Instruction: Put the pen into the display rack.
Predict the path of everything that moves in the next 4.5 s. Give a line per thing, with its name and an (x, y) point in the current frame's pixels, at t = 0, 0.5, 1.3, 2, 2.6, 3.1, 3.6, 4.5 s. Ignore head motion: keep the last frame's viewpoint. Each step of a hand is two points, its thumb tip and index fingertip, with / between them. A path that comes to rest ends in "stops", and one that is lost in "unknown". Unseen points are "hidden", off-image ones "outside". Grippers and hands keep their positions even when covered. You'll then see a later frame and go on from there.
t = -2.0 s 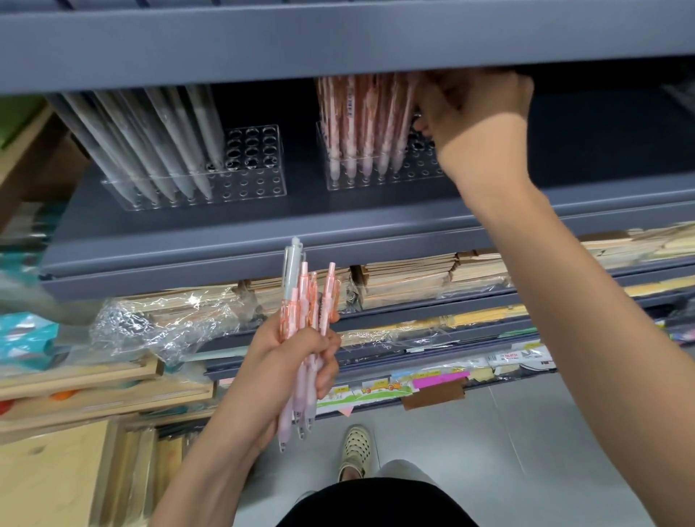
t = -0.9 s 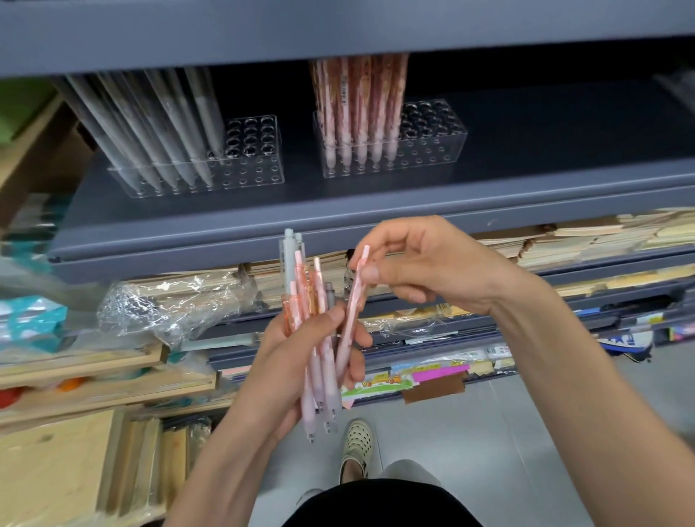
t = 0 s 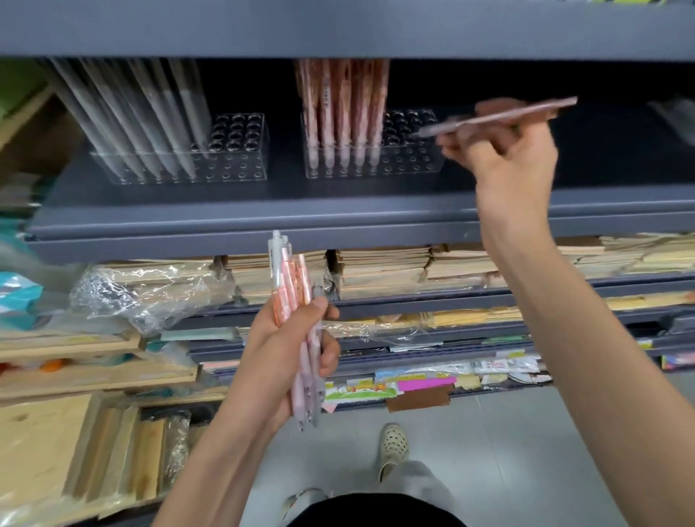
bunch of pink and grey pens: (298, 326) (317, 304) (317, 307) (322, 307) (195, 356) (145, 344) (148, 340) (124, 367)
pink patterned pen: (500, 116) (400, 91) (387, 99) (401, 94) hidden hidden hidden hidden
grey pen: hidden (342, 277) (346, 281) (361, 294) (233, 280) (216, 119) (193, 103) (183, 116)
left hand: (323, 300)/(320, 300) (339, 274)/(331, 274) (342, 286)/(344, 277) (354, 287)/(361, 282) (230, 330)/(244, 330) (170, 307)/(172, 324) (164, 301)/(165, 315) (154, 329)/(154, 339)
right hand: (463, 134)/(473, 116) (408, 87)/(401, 96) (392, 103)/(395, 92) (362, 263)/(360, 265) (230, 282)/(241, 271) (220, 123)/(217, 117) (185, 98)/(207, 91) (187, 117)/(200, 127)

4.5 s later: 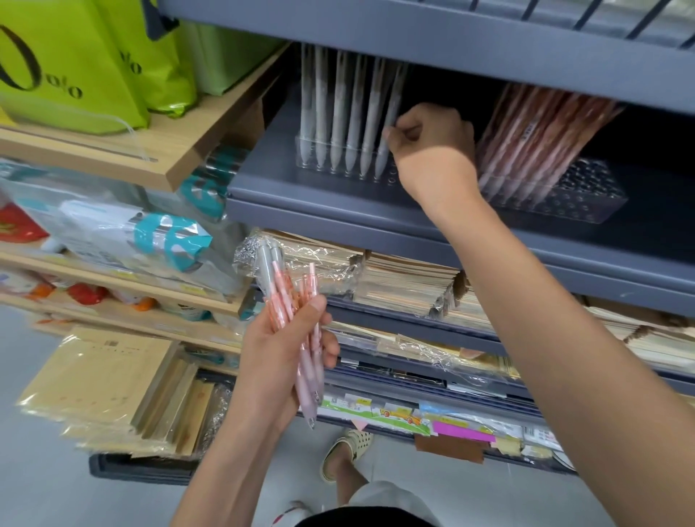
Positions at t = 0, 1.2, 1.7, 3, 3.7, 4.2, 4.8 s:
bunch of pink and grey pens: (293, 329) (449, 354) (481, 329) (466, 326) (465, 328) (470, 329) (465, 332)
grey pen: (390, 122) (424, 131) hidden hidden hidden hidden hidden
pink patterned pen: (315, 321) (522, 300) outside (583, 152) (563, 150) (558, 150) (580, 149)
left hand: (324, 302)/(322, 312) (495, 334)/(491, 355) (515, 306)/(499, 307) (484, 306)/(494, 312) (485, 309)/(491, 312) (492, 311)/(494, 314) (490, 316)/(483, 319)
right hand: (391, 123)/(393, 134) (536, 271)/(525, 275) (685, 189)/(691, 178) (574, 160)/(571, 160) (591, 132)/(579, 125) (577, 134)/(563, 124) (579, 153)/(583, 137)

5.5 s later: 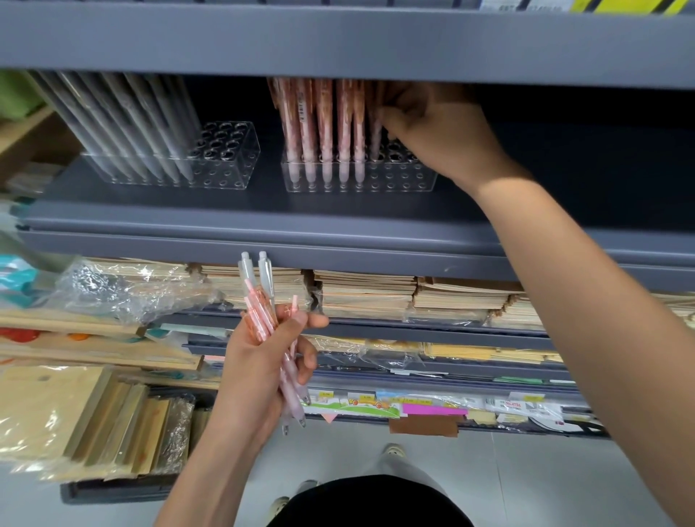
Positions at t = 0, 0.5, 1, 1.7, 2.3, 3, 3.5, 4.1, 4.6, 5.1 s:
bunch of pink and grey pens: (273, 338) (267, 341) (267, 339) (266, 343) (268, 347) (258, 353) (227, 356) (180, 379) (248, 343) (316, 319)
pink patterned pen: hidden hidden hidden hidden hidden (277, 353) (246, 360) (195, 389) (302, 292) (415, 219)
grey pen: hidden hidden hidden hidden hidden hidden hidden (198, 337) (263, 304) (324, 282)
grey pen: hidden hidden hidden hidden hidden hidden hidden (178, 330) (239, 292) (302, 271)
left hand: (300, 316)/(299, 319) (295, 318)/(294, 322) (295, 318)/(292, 318) (295, 320)/(288, 325) (296, 324)/(290, 329) (287, 332)/(281, 336) (259, 339)/(269, 331) (220, 367)/(236, 363) (281, 330)/(293, 334) (348, 296)/(354, 299)
right hand: (384, 110)/(384, 109) (382, 123)/(371, 108) (374, 113)/(375, 114) (380, 106)/(387, 94) (379, 107)/(379, 78) (378, 178)/(391, 125) (378, 177)/(398, 118) (227, 344)/(222, 336) (347, 241)/(335, 243) (404, 217)/(399, 215)

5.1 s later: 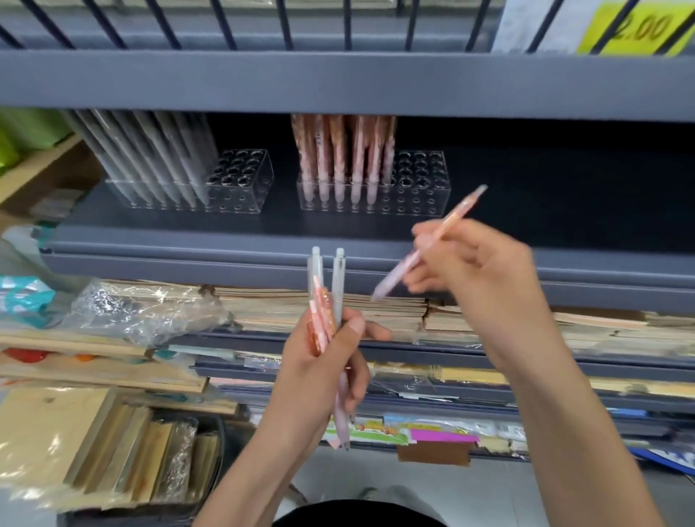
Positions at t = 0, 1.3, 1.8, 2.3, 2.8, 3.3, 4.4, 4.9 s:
bunch of pink and grey pens: (329, 342) (280, 350) (277, 353) (194, 329) (111, 305) (98, 312) (116, 306) (227, 316)
pink patterned pen: (429, 243) (388, 155) (388, 155) hidden hidden hidden hidden hidden
grey pen: (338, 304) (295, 318) (307, 315) (244, 264) (227, 169) (229, 130) (219, 136) (219, 136)
pink patterned pen: hidden hidden hidden (195, 316) (112, 289) (107, 295) (138, 289) (305, 241)
grey pen: (316, 293) (264, 307) (266, 303) (195, 281) (118, 264) (108, 270) (135, 263) (241, 274)
pink patterned pen: hidden hidden hidden hidden hidden hidden (105, 332) (218, 346)
left hand: (361, 319)/(367, 322) (290, 318)/(314, 331) (295, 324)/(314, 333) (219, 304)/(243, 312) (134, 278)/(150, 285) (107, 283)/(137, 294) (139, 272)/(155, 291) (242, 285)/(265, 290)
right hand: (417, 240)/(412, 238) (398, 200)/(420, 151) (410, 200)/(401, 196) (260, 226)/(259, 219) (221, 185)/(214, 175) (240, 127)/(251, 125) (170, 239)/(175, 247) (308, 241)/(304, 241)

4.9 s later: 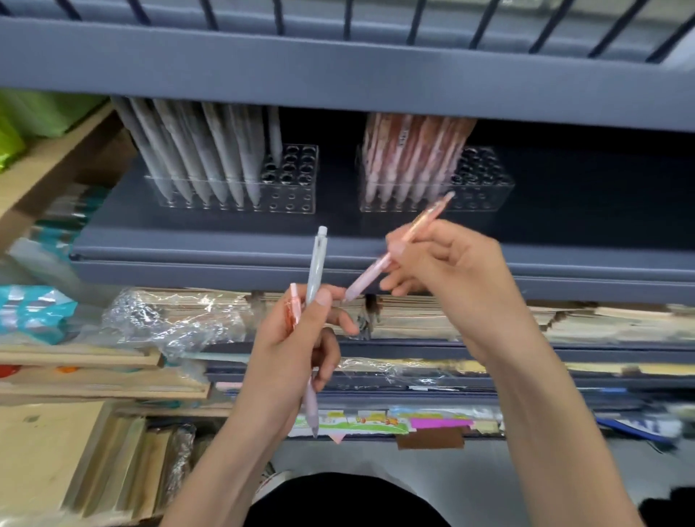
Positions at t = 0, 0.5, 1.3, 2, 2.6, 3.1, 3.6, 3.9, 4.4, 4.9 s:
bunch of pink and grey pens: (307, 326) (353, 348) (361, 354) hidden hidden hidden hidden hidden hidden hidden
pink patterned pen: (399, 247) (520, 150) (466, 152) (465, 161) stops
grey pen: (315, 280) (348, 309) (368, 315) (328, 258) (306, 138) (272, 142) stops
pink patterned pen: (303, 359) (352, 381) (354, 388) (270, 354) (170, 343) (152, 325) (188, 305) (262, 306) (429, 264) (597, 157)
left hand: (324, 293)/(343, 297) (365, 314)/(364, 352) (363, 324)/(382, 333) (291, 295)/(321, 297) (187, 292)/(182, 315) (165, 282)/(194, 303) (189, 282)/(213, 274) (264, 313)/(263, 315) (389, 317)/(405, 300) (412, 266)/(388, 242)
right hand: (394, 246)/(389, 246) (520, 152)/(521, 135) (467, 157)/(473, 145) (340, 231)/(341, 226) (316, 132)/(320, 135) (275, 112)/(292, 94) (286, 137)/(283, 138) (280, 253)/(282, 252) (460, 240)/(455, 233) (576, 164)/(581, 157)

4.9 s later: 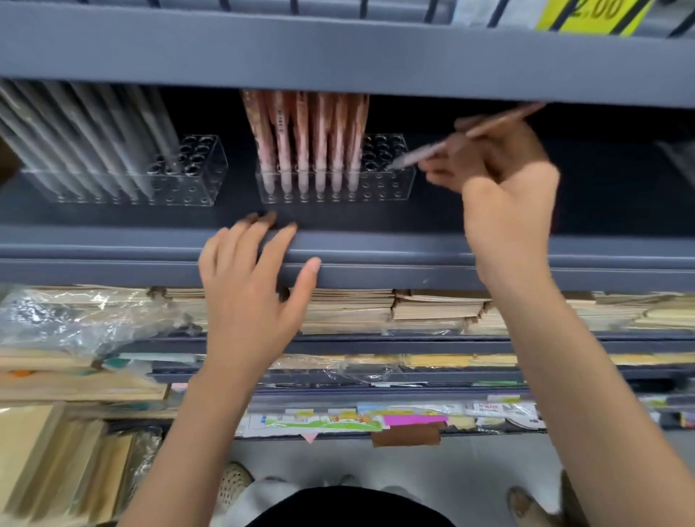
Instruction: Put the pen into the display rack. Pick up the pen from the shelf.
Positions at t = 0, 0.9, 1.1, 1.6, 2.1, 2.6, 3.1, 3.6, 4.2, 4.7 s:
pink patterned pen: (467, 136) (367, 134) (369, 134) (370, 135) hidden hidden hidden hidden hidden hidden
left hand: (307, 256)/(289, 232) (295, 254)/(286, 224) (295, 255)/(286, 224) (296, 258)/(287, 226) (230, 369)/(250, 368) outside (403, 506)/(414, 514) outside outside/(690, 110) outside/(684, 131)
right hand: (453, 145)/(455, 136) (378, 120)/(372, 92) (380, 118)/(374, 94) (387, 129)/(380, 116) (450, 368)/(442, 357) outside outside outside outside outside

